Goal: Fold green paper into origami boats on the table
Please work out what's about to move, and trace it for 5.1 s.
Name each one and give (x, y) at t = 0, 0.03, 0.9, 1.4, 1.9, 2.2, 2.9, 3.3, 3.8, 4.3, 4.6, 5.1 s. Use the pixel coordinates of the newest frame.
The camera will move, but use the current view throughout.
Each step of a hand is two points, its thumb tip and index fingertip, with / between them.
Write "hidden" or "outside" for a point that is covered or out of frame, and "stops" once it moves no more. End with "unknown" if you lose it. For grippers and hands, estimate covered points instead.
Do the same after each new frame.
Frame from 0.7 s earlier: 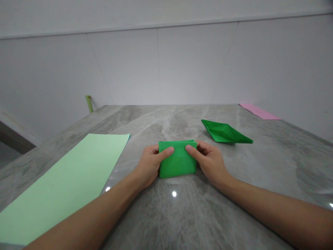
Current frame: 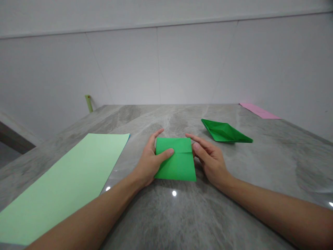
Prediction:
folded green paper square: (175, 159) (175, 159) (176, 159) (176, 162) (182, 164) (181, 164) (180, 161) (180, 159) (183, 160) (184, 151) (184, 148) (178, 140)
left hand: (175, 149)/(165, 133) (175, 149)/(166, 134) (174, 148)/(173, 154) (170, 144)/(168, 156) (171, 147)/(162, 149) (170, 147)/(160, 149) (172, 147)/(172, 155) (181, 161)/(181, 153) (183, 166)/(183, 157) (185, 165)/(185, 164) (183, 157)/(179, 166) (180, 155)/(178, 155)
right hand: (193, 144)/(185, 136) (193, 145)/(185, 137) (188, 145)/(190, 156) (186, 147)/(194, 161) (189, 146)/(195, 158) (188, 146)/(194, 158) (190, 144)/(197, 157) (191, 145)/(193, 155) (191, 143)/(198, 158) (194, 140)/(197, 153) (195, 139)/(196, 151) (181, 152)/(189, 162)

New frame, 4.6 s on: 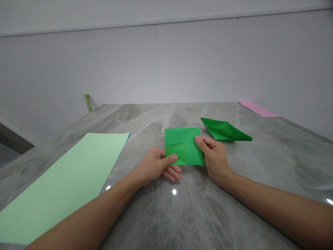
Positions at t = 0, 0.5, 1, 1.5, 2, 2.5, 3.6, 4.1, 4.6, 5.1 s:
folded green paper square: (184, 147) (178, 139) (175, 142) (177, 134) (179, 136) (177, 139) (178, 157) (178, 161) (178, 155) (176, 161)
left hand: (182, 156)/(178, 165) (179, 154)/(178, 154) (181, 156)/(179, 154) (183, 154)/(179, 161) (186, 160)/(183, 166) (183, 155)/(180, 159) (181, 157)/(179, 151) (164, 138)/(158, 161) (172, 144)/(175, 155) (182, 168)/(178, 151)
right hand: (195, 138)/(196, 149) (181, 151)/(189, 161) (182, 147)/(189, 160) (184, 145)/(191, 157) (181, 149)/(200, 166) (185, 143)/(200, 164) (184, 147)/(182, 142) (183, 150)/(182, 153) (185, 145)/(185, 151) (184, 153)/(188, 157)

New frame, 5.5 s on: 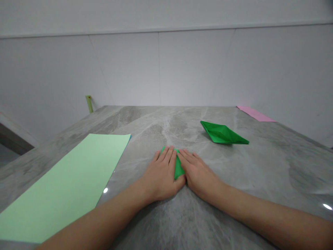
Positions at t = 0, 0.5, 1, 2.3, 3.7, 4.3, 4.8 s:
left hand: (185, 175)/(178, 152) (184, 172)/(171, 150) (167, 159)/(165, 147) (164, 165)/(180, 159) (148, 167)/(152, 174) (152, 155)/(167, 149) (147, 156)/(163, 158)

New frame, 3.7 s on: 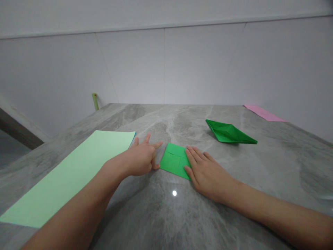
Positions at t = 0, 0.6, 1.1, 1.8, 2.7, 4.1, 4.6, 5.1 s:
folded green paper square: (178, 161) (178, 161) (178, 161) (178, 161) (172, 166) (177, 170) (180, 165) (181, 167)
left hand: (152, 163)/(156, 170) (156, 153)/(171, 147) (151, 153)/(167, 156) (153, 159)/(161, 171) (165, 152)/(161, 154) (179, 150)/(174, 157) (177, 148)/(170, 158) (180, 156)/(173, 167)
right hand: (186, 166)/(185, 151) (186, 167)/(185, 151) (186, 167)/(185, 151) (186, 167)/(185, 151) (184, 161)/(186, 144) (186, 153)/(189, 163) (190, 148)/(194, 161) (192, 145)/(200, 162)

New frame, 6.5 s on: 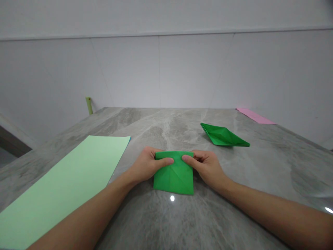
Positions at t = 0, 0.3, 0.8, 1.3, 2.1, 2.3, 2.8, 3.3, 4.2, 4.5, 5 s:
folded green paper square: (174, 172) (172, 169) (172, 163) (175, 164) (169, 156) (168, 154) (172, 147) (170, 150) (170, 168) (172, 186) (175, 193)
left hand: (175, 161)/(169, 169) (173, 158)/(172, 164) (171, 154)/(170, 159) (176, 163)/(175, 162) (170, 152)/(167, 151) (169, 150)/(167, 149) (174, 156)/(175, 153) (170, 149)/(170, 150) (172, 158)/(170, 162) (177, 170)/(170, 176) (179, 177)/(166, 181)
right hand: (182, 157)/(187, 168) (180, 159)/(186, 169) (176, 164)/(185, 174) (177, 165)/(175, 164) (175, 166)/(179, 174) (175, 165)/(180, 172) (177, 160)/(180, 166) (176, 162)/(180, 169) (179, 159)/(181, 162) (177, 164)/(178, 165) (175, 168)/(174, 170)

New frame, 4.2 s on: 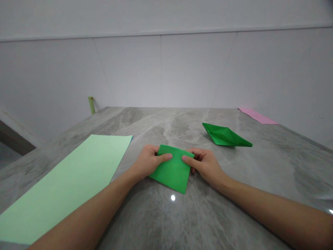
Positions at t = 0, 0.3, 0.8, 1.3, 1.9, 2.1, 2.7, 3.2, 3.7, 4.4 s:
folded green paper square: (172, 167) (174, 185) (177, 192) (180, 182) (175, 179) (177, 183) (177, 170) (177, 171) (177, 170) (173, 165)
left hand: (174, 157)/(172, 162) (179, 170)/(172, 176) (181, 176)/(168, 180) (178, 162)/(160, 170) (168, 144)/(154, 160) (170, 146)/(156, 163) (158, 148)/(155, 162) (159, 153)/(153, 163) (158, 153)/(152, 164) (161, 143)/(155, 157)
right hand: (181, 158)/(183, 161) (179, 164)/(180, 165) (177, 167)/(176, 170) (181, 158)/(184, 164) (182, 157)/(187, 165) (181, 159)/(193, 170) (187, 152)/(197, 165) (187, 151)/(197, 165) (187, 152)/(197, 166) (187, 152)/(194, 166)

